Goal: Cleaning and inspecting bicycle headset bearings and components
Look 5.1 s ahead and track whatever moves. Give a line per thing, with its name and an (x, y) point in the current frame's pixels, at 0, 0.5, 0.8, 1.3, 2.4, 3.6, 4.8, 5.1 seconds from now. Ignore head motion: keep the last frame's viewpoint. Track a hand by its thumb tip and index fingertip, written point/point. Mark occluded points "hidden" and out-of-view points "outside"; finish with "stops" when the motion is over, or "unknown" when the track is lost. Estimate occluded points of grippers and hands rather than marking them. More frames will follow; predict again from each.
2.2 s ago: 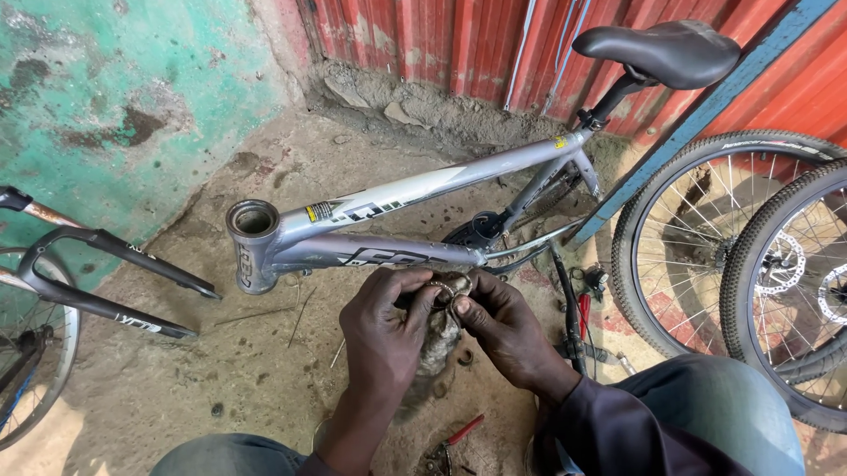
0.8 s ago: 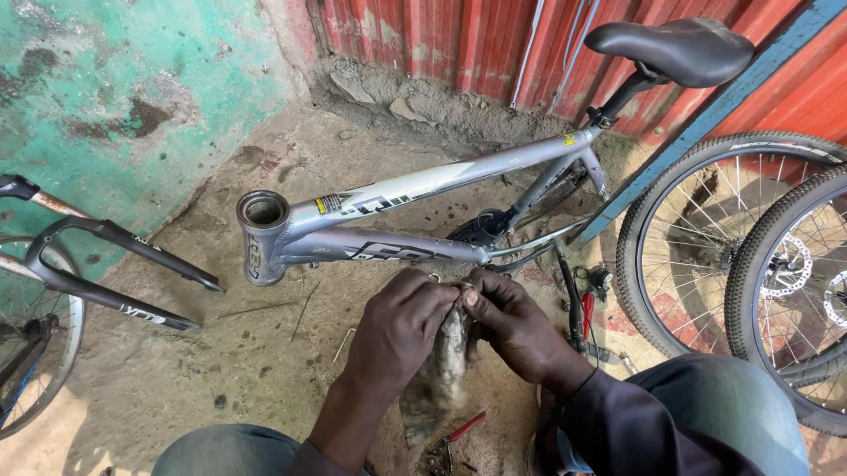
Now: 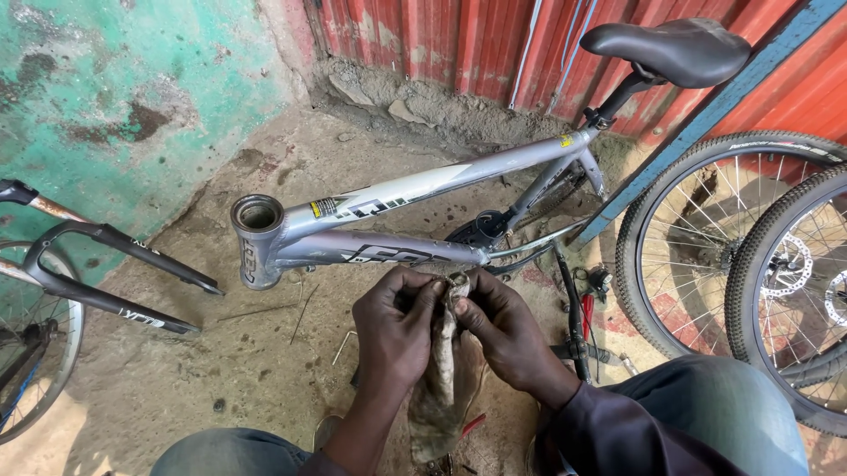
metal ball bearing ring: (447, 287) (445, 290) (454, 286) (420, 285) (448, 299) (450, 289) (468, 294) (459, 294)
dirty gray rag: (442, 370) (444, 350) (456, 346) (459, 337) (459, 349) (468, 334) (470, 362) (468, 357)
left hand: (443, 294)/(440, 295) (436, 290)/(436, 284) (439, 292)/(443, 294) (428, 276)/(438, 267) (452, 290)/(458, 276) (453, 289)/(455, 280) (463, 297)/(468, 301) (458, 290)/(461, 287)
right hand: (458, 307)/(449, 302) (456, 304)/(448, 292) (466, 289)/(462, 313) (481, 289)/(466, 298) (469, 295)/(470, 303) (473, 286)/(471, 288) (487, 277)/(482, 295) (486, 284)/(483, 291)

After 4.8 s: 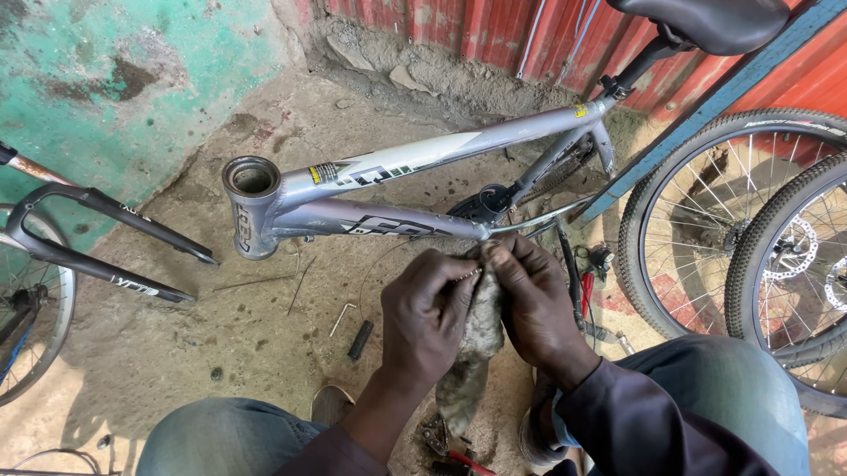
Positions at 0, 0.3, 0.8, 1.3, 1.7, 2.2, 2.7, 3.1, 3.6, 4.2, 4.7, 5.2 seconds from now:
metal ball bearing ring: (475, 268) (466, 268) (463, 269) (461, 266) (458, 263) (470, 262) (466, 264) (450, 257) (453, 258) (477, 264) (483, 268) (476, 264)
dirty gray rag: (475, 338) (475, 333) (476, 325) (471, 342) (475, 337) (474, 311) (472, 325) (462, 321) (468, 325) (476, 309) (463, 319) (459, 317)
left hand: (469, 271)/(475, 275) (466, 263)/(469, 261) (465, 268)/(470, 263) (456, 265)/(463, 268) (462, 263)/(467, 262) (455, 261)/(466, 253) (452, 257)/(463, 254) (431, 246)/(446, 240) (458, 258)/(458, 246) (467, 259)/(470, 247) (463, 260)/(477, 252) (461, 261)/(467, 254)
right hand: (495, 251)/(489, 270) (495, 257)/(492, 265) (485, 260)/(482, 272) (478, 258)/(472, 266) (484, 257)/(474, 262) (476, 264)/(481, 269) (479, 267)/(487, 270) (497, 255)/(490, 259) (468, 275)/(472, 269) (485, 265)/(494, 262) (484, 271)/(490, 272) (489, 270)/(486, 272)

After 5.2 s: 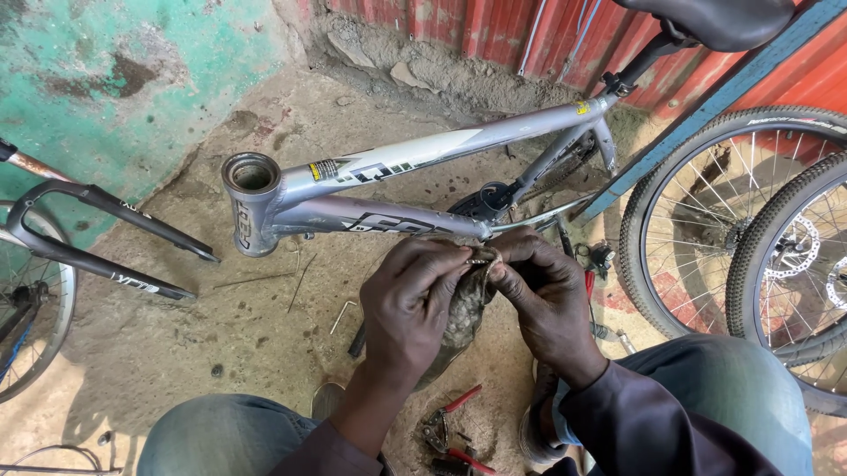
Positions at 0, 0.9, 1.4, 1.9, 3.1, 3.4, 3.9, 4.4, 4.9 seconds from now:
dirty gray rag: (462, 315) (459, 313) (464, 316) (465, 315) (487, 304) (468, 307) (473, 309) (473, 315) (468, 320)
right hand: (493, 268)/(489, 270) (483, 270)/(488, 278) (475, 265)/(477, 278) (474, 274)/(480, 271) (494, 255)/(492, 270) (488, 263)/(485, 266) (485, 263)/(489, 264) (489, 266)/(488, 270) (491, 258)/(490, 262)

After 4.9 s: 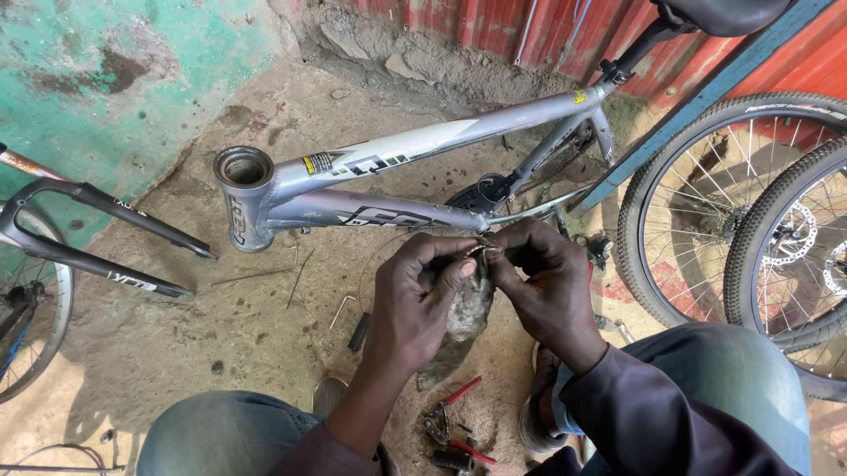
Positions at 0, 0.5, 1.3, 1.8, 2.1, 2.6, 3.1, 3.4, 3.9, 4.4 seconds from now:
metal ball bearing ring: (478, 254) (482, 263) (470, 255) (461, 258) (457, 263) (468, 259) (472, 261) (468, 262) (477, 263) (471, 272)
dirty gray rag: (464, 315) (472, 308) (461, 308) (463, 319) (466, 347) (484, 324) (487, 345) (489, 320) (479, 325) (501, 331)
right hand: (486, 253)/(486, 256) (484, 254)/(488, 259) (479, 257)/(478, 258) (473, 265)/(471, 255) (483, 258)/(472, 257) stops

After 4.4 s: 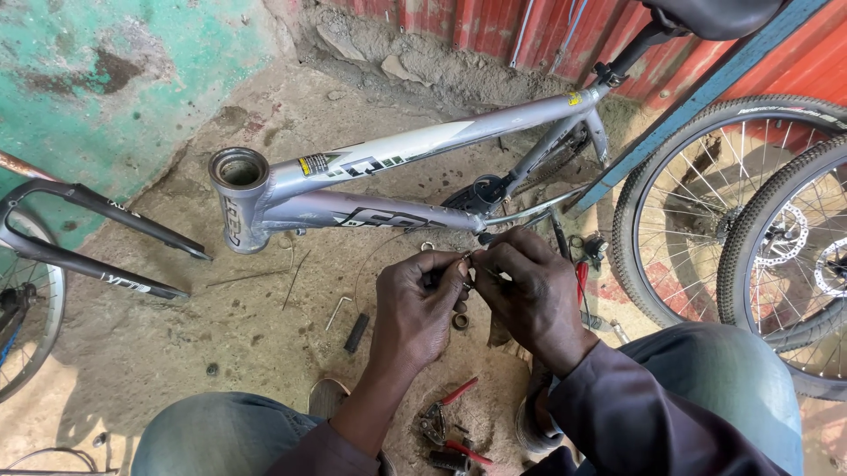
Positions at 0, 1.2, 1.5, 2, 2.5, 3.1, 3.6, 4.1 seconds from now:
metal ball bearing ring: (468, 272) (467, 271) (465, 274) (461, 281) (454, 268) (449, 264) (458, 267) (460, 275)
dirty gray rag: (499, 331) (477, 335) (482, 328) (495, 337) (495, 318) (507, 282) (496, 300) (493, 316)
left hand: (457, 267)/(464, 265) (454, 258)/(462, 255) (450, 258)/(459, 260) (449, 267)/(459, 270) (445, 255)/(454, 251) (438, 251)/(449, 249) (446, 257)/(456, 262) (449, 261)/(461, 271)
right hand: (476, 260)/(479, 266) (477, 273)/(480, 267) (473, 269)/(477, 264) (470, 277)/(470, 273) (493, 254)/(488, 253) (506, 261)/(510, 263) (463, 301)/(484, 245) (456, 299)/(472, 255)

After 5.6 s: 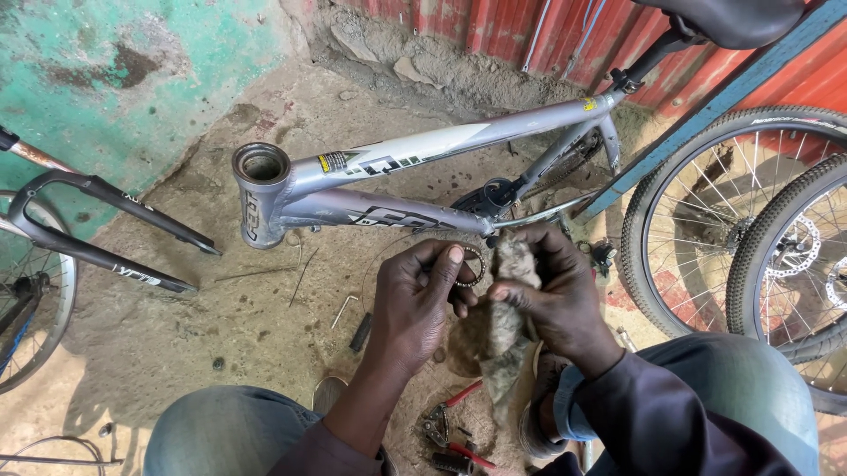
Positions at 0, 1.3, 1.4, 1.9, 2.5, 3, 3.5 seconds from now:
dirty gray rag: (506, 315) (493, 329) (493, 330) (493, 329) (486, 337) stops
left hand: (454, 253)/(472, 259) (468, 259)/(474, 265) (468, 259)/(475, 268) (460, 256)/(473, 268) (465, 256)/(471, 255) (459, 254)/(464, 257) (472, 257)/(469, 250)
right hand: (492, 293)/(506, 250) (477, 289)/(487, 258) (477, 290)/(484, 260) (476, 287)/(477, 266) (479, 283)/(486, 255) (478, 280)/(486, 263) (491, 272)/(501, 253)

